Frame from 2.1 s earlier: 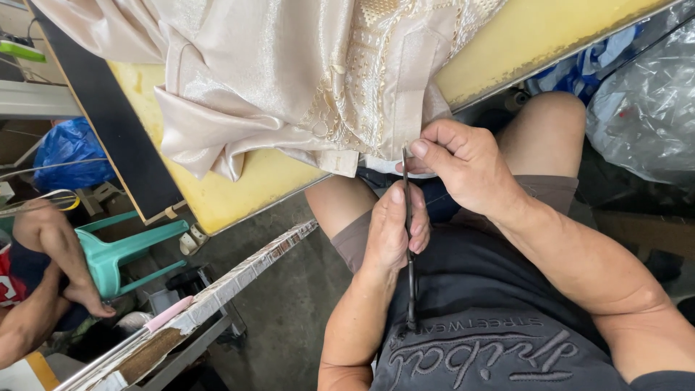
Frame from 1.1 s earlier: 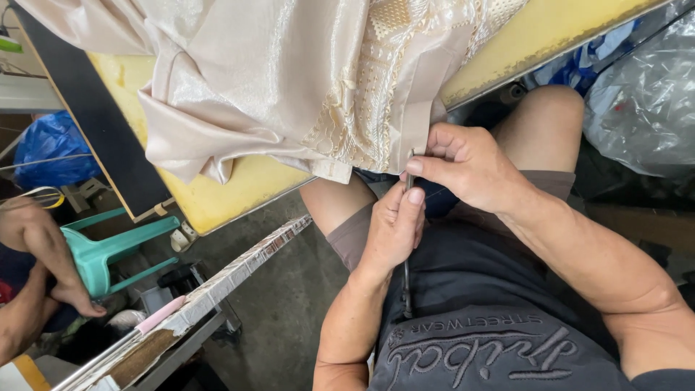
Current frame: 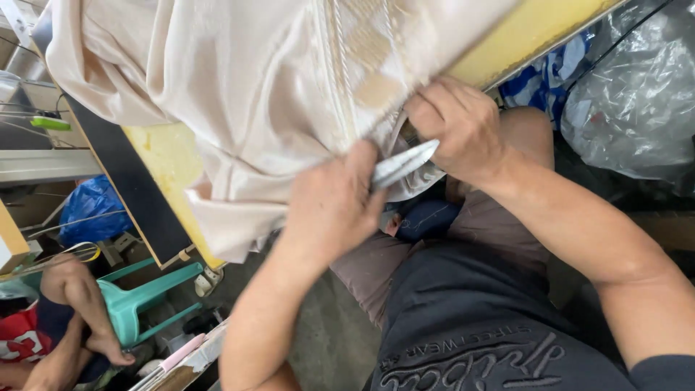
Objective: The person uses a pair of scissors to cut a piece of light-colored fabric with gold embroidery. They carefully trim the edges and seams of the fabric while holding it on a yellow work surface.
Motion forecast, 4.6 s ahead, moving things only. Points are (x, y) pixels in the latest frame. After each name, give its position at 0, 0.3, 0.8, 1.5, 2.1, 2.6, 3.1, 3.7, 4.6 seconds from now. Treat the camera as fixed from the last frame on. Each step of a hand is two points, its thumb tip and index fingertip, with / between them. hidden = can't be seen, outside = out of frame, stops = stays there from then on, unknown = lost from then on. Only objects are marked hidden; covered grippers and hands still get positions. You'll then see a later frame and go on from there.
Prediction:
large black-handled metal scissors: (364, 182) (371, 185) (388, 196) (368, 207) (361, 207) (351, 192) (374, 193) (395, 257) (401, 259)
cream satin garment with gold embroidery: (277, 92) (279, 97) (288, 98) (291, 87) (281, 92) (271, 106) (279, 109) (289, 113) (296, 123)
left hand: (378, 178)/(366, 162) (386, 167)/(371, 157) (402, 190)/(394, 165) (395, 185)/(380, 143) (393, 187)/(383, 146) (380, 170)/(356, 129) (401, 186)/(370, 163) (387, 209)/(410, 237) (387, 210)/(412, 231)
right hand: (400, 106)/(412, 108) (418, 111)/(418, 110) (414, 138)/(409, 150) (417, 135)/(407, 132) (412, 155)/(399, 143) (401, 162)/(395, 166) (413, 147)/(409, 156) (408, 158)/(399, 166) (401, 172)/(395, 181)

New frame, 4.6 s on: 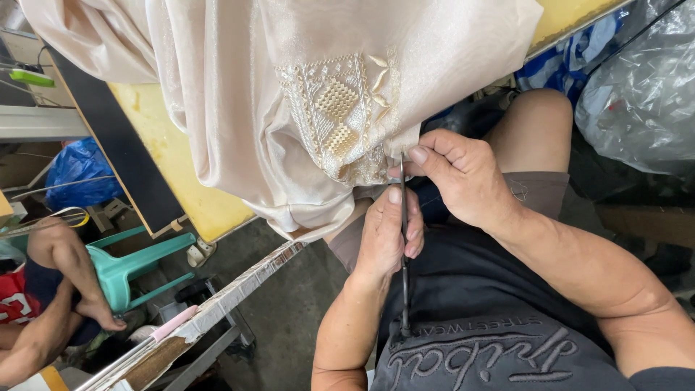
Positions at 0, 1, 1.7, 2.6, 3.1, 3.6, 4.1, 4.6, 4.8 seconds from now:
large black-handled metal scissors: (404, 241) (403, 242) (405, 240) (367, 187) (372, 182) (378, 173) (388, 184) (399, 197) (386, 200)
left hand: (392, 189)/(417, 212) (405, 201)/(417, 218) (408, 199)/(417, 223) (393, 147)/(391, 143) (391, 143)/(395, 151) (397, 145)/(396, 160) (406, 168)/(403, 164) (427, 182)/(407, 158) (384, 197)/(384, 187)
right hand: (412, 148)/(404, 158) (408, 154)/(398, 165) (408, 158)/(399, 168) (408, 139)/(399, 143) (415, 145)/(407, 140) (420, 147)/(407, 139) (433, 144)/(424, 120) (439, 107)/(432, 145) (435, 104)/(435, 143)

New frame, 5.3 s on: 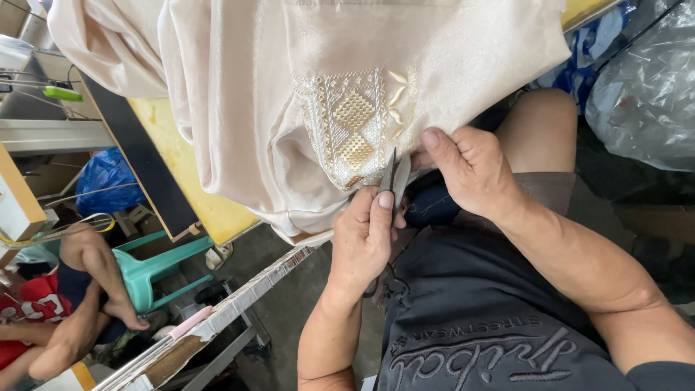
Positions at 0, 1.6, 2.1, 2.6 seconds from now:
large black-handled metal scissors: (389, 209) (597, 107) outside hidden
cream satin garment with gold embroidery: (309, 89) (304, 86) (304, 86) (339, 95)
left hand: (384, 192)/(400, 216) (437, 212)/(441, 182) (352, 234)/(357, 225) (295, 218)/(297, 188)
right hand: (424, 132)/(409, 150) (546, 173)/(546, 182) outside unknown

